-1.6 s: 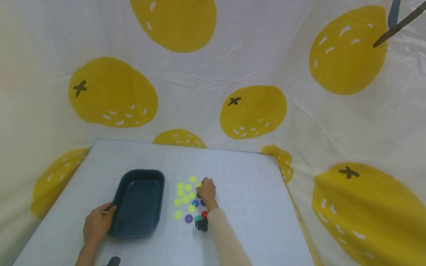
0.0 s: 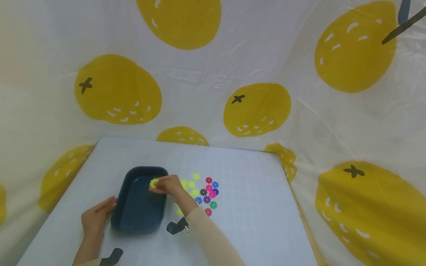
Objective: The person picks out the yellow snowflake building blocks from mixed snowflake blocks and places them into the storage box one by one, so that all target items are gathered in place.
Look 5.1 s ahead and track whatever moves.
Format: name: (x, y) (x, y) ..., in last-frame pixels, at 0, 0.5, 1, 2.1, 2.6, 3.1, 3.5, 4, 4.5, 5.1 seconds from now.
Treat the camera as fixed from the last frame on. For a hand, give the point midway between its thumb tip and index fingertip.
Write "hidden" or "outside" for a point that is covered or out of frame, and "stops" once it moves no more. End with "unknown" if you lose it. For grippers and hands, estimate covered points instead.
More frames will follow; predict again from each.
yellow snowflake block: (154, 183) (133, 203) hidden (128, 226) stops
yellow snowflake block: (196, 177) (196, 177) (196, 177) (196, 177) (196, 177) (197, 178) (198, 177) (175, 166) (135, 187) (132, 211)
right hand: (152, 184) (131, 205) unknown

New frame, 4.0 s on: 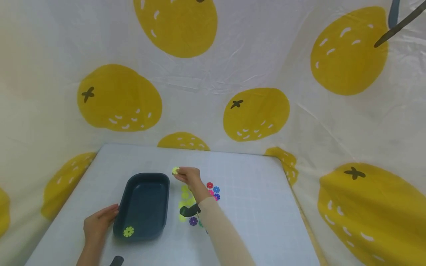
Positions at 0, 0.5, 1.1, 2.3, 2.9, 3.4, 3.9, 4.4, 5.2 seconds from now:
yellow snowflake block: (176, 171) (136, 192) (133, 217) (132, 220) stops
yellow snowflake block: (192, 190) (192, 190) (192, 190) (192, 190) (192, 191) (194, 185) (186, 171) (148, 180) (133, 209)
right hand: (175, 171) (137, 192) (132, 217) (190, 177) (191, 191) (194, 185) (186, 171) (149, 181) (138, 208)

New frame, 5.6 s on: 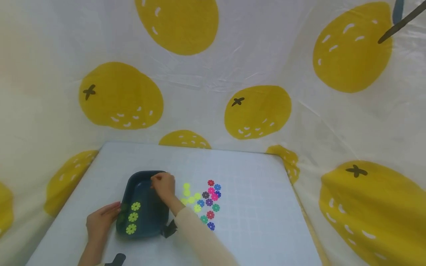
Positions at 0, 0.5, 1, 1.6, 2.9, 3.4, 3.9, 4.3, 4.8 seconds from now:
yellow snowflake block: (198, 196) (198, 196) (197, 196) (197, 195) (149, 183) (143, 195) (139, 197) stops
right hand: (151, 182) (196, 188) (196, 194) (195, 195) (150, 183) (143, 198) unknown

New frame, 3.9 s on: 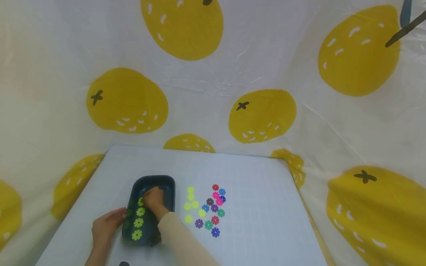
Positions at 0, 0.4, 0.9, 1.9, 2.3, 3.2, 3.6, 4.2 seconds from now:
yellow snowflake block: (202, 214) (202, 214) (202, 213) (202, 211) (198, 202) (153, 183) (148, 191) (144, 194)

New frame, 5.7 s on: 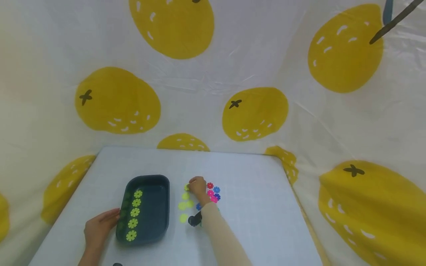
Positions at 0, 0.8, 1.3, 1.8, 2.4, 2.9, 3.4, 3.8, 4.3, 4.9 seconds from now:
yellow snowflake block: (187, 188) (187, 174) (153, 190) (141, 233) (143, 236) stops
yellow snowflake block: (190, 204) (190, 204) (190, 204) (190, 204) (190, 204) (190, 204) (190, 204) (190, 204) (191, 200) (187, 187)
right hand: (187, 187) (187, 174) (153, 190) (138, 231) (141, 236) (151, 205) (190, 202) (189, 204) (189, 200) (187, 187)

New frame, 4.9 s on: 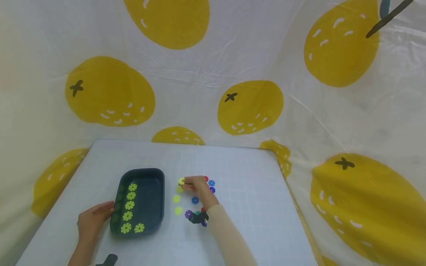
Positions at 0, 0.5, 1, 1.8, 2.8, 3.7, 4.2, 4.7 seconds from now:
yellow snowflake block: (182, 181) (154, 181) (138, 204) (137, 219) stops
yellow snowflake block: (180, 189) (180, 189) (180, 189) (180, 189) (180, 190) (183, 186) (170, 172) (149, 173)
right hand: (182, 180) (154, 180) (135, 204) (138, 215) (179, 190) (182, 185) (170, 170) (149, 172)

